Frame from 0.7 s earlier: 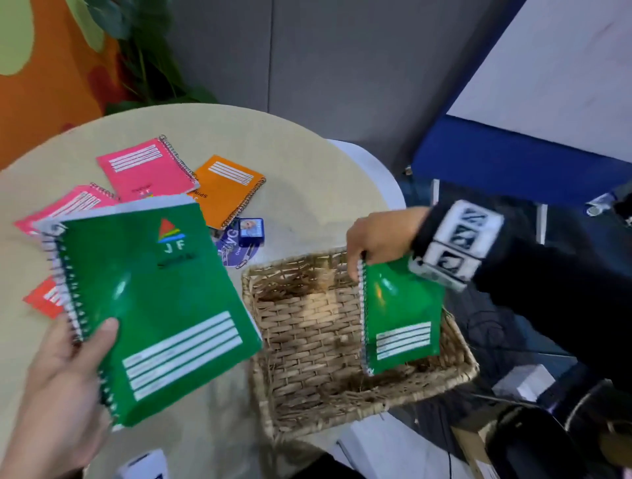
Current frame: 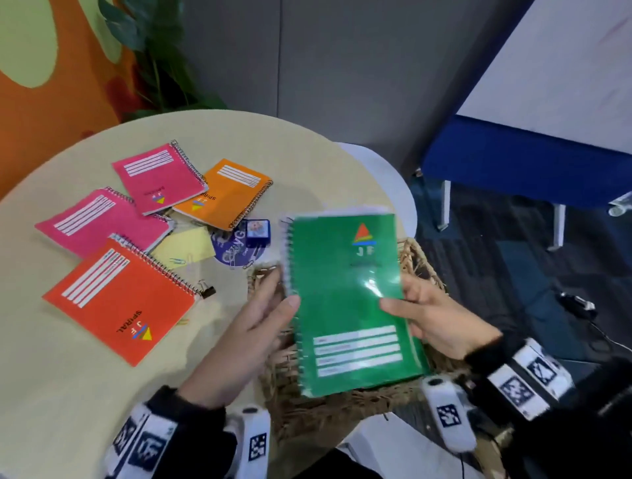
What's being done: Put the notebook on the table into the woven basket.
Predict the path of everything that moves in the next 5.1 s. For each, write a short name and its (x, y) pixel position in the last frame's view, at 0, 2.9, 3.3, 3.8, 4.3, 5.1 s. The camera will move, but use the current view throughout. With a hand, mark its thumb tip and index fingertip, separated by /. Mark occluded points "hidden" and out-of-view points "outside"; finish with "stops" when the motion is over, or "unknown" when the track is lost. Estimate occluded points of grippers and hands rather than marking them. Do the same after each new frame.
green spiral notebook: (351, 301) (350, 362) (350, 362) (350, 362) hidden hidden
larger pink spiral notebook: (104, 225) (388, 336) (386, 330) stops
red-orange spiral notebook: (120, 298) (189, 317) (279, 296) (398, 325) (372, 302) (372, 302)
small orange spiral notebook: (225, 195) (225, 195) (225, 195) (225, 195) (225, 195) (210, 174)
small pink spiral notebook: (160, 178) (160, 178) (160, 178) (160, 178) (151, 167) (132, 161)
left hand: (302, 292)/(289, 257) (160, 326)/(167, 313) (254, 295)/(257, 271) (190, 282)/(194, 257) (162, 185)/(170, 163) (176, 174)/(182, 167)
right hand: (380, 307)/(361, 283) (353, 279)/(339, 296) (333, 299)/(313, 264) (404, 327)/(402, 312) (326, 229)/(331, 234) (227, 176)/(227, 175)

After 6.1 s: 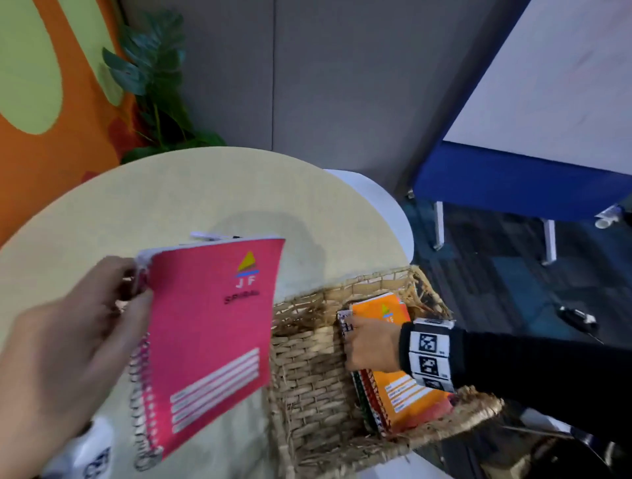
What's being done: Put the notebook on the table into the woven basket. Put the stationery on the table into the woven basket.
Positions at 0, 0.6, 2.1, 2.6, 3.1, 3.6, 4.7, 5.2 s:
small pink spiral notebook: (207, 341) (413, 346) (404, 360) stops
white pen with black cap: (212, 236) (212, 236) (214, 235) (257, 208) (339, 379) (345, 380) stops
yellow sticky note pad: (182, 288) (182, 288) (186, 285) (160, 243) (218, 327) (287, 360) (296, 347) (296, 347)
left hand: (137, 326)/(140, 296) (279, 352)/(288, 332) (169, 292)/(157, 284) (150, 270)/(135, 272) (191, 357)/(176, 362) (274, 324)/(275, 302) (232, 270)/(227, 278) (145, 261)/(141, 256)
right hand: (376, 365)/(351, 358) (426, 365)/(410, 336) (229, 244)/(236, 237) (285, 222)/(284, 218) (328, 344)/(327, 348) (339, 320)/(326, 316) (320, 287)/(317, 280) (265, 277)/(250, 252)

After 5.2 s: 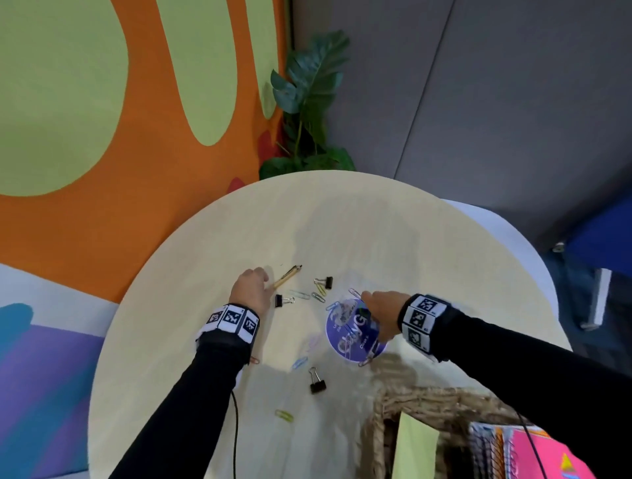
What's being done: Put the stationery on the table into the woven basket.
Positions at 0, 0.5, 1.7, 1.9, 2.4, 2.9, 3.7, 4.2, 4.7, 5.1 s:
small blue box with picture: (394, 334) (415, 347) outside stops
tan wooden pen: (281, 279) (284, 277) hidden hidden outside stops
black binder clip: (317, 385) (317, 385) (317, 385) (317, 385) (317, 385) (314, 379) (347, 443) hidden hidden hidden
black binder clip: (232, 328) (232, 328) (232, 328) (232, 328) (232, 328) (232, 328) (228, 322) (264, 351) outside outside
left hand: (269, 287)/(266, 279) (270, 287)/(264, 290) outside outside outside (219, 348)/(220, 327) (227, 328)/(233, 324) (267, 355)/(278, 345) outside outside
right hand: (384, 341)/(370, 302) (414, 376)/(416, 327) outside outside outside (298, 407)/(305, 398) (321, 476)/(327, 453) outside outside outside

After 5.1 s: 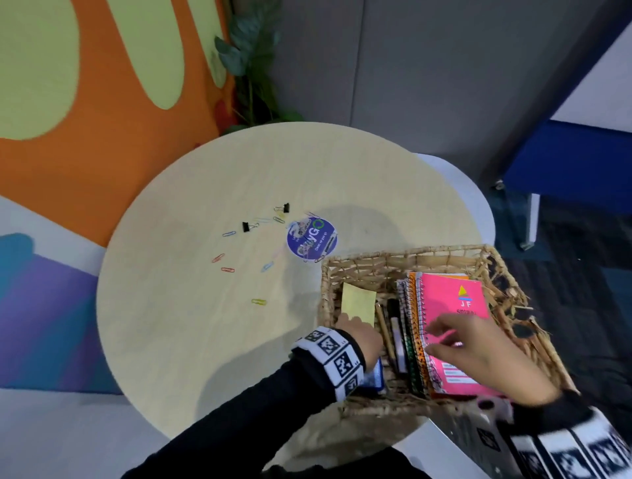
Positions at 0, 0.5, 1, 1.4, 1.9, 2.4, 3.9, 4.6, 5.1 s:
black binder clip: (246, 227) (246, 227) (246, 227) (248, 226) (247, 213) hidden hidden hidden hidden
black binder clip: (285, 207) (285, 207) (285, 207) (290, 204) (353, 230) hidden hidden hidden hidden
left hand: (360, 355)/(357, 355) (327, 270)/(336, 267) (248, 221)/(242, 209) (246, 227)/(246, 217) (254, 217)/(248, 213) (339, 289)/(338, 285) (214, 288)/(217, 286) (231, 269)/(229, 268) (233, 261)/(236, 263)
right hand: (426, 350)/(424, 336) (397, 291)/(394, 287) (288, 197)/(287, 191) (289, 202)/(290, 201) (357, 240)/(350, 232) (374, 325)/(375, 323) (255, 297)/(255, 292) (260, 309)/(260, 311) (300, 289)/(298, 287)

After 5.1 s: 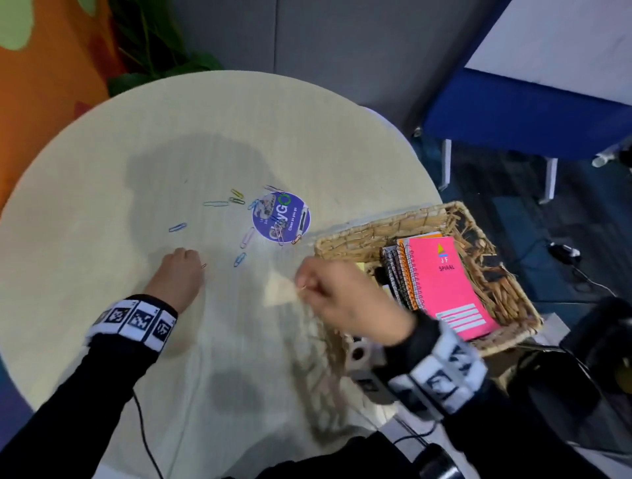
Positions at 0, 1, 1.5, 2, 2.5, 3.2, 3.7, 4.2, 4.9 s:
red paper clip: (203, 265) (299, 289) (347, 301) stops
red paper clip: (173, 260) (173, 260) (173, 260) (176, 257) (203, 265) (241, 277) hidden hidden (346, 299)
dark blue paper clip: (177, 227) (177, 227) (177, 227) (177, 227) (175, 228) hidden hidden hidden (357, 288)
left hand: (198, 263)/(202, 264) (347, 321)/(346, 322) (258, 232)/(261, 229) (175, 258)/(172, 260) (176, 266)/(178, 264) (242, 276)/(248, 273) (349, 282)/(358, 281) (355, 317)/(352, 313) (243, 262)/(239, 262)
right hand: (314, 289)/(309, 286) (399, 272)/(400, 268) (389, 259)/(389, 257) (252, 204)/(249, 206) (179, 225)/(179, 220) (272, 221)/(271, 221) (353, 277)/(355, 278) (380, 268)/(381, 268) (301, 187)/(300, 190)

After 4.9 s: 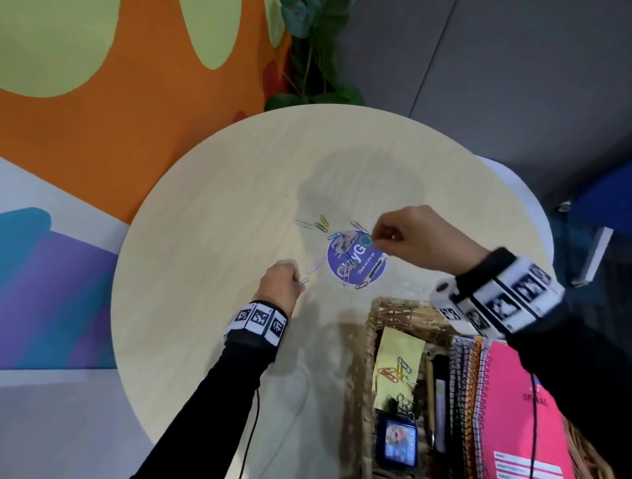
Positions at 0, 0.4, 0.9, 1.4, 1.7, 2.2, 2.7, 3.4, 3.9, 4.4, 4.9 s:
light blue paper clip: (302, 281) (302, 293) (302, 308) hidden hidden hidden hidden hidden hidden hidden hidden
pale teal paper clip: (304, 224) (304, 224) (304, 224) (304, 224) (304, 224) (304, 224) (304, 224) (303, 232) (293, 272) (379, 321) hidden
left hand: (302, 287)/(297, 286) (296, 279)/(299, 281) (301, 308)/(301, 311) (381, 326)/(391, 329) (388, 359)/(396, 360) (402, 380)/(397, 381) (305, 223)/(308, 218) (297, 230)/(298, 232) (295, 275)/(290, 275) (362, 321)/(377, 325) (385, 385)/(391, 383)
right hand: (378, 242)/(376, 243) (317, 264)/(317, 261) (318, 256)/(317, 257) (416, 356)/(415, 357) (406, 351)/(412, 348) (451, 366)/(454, 376) (412, 248)/(410, 254) (323, 217)/(322, 219) (320, 219)/(322, 219) (409, 342)/(406, 337) (428, 343)/(427, 345)

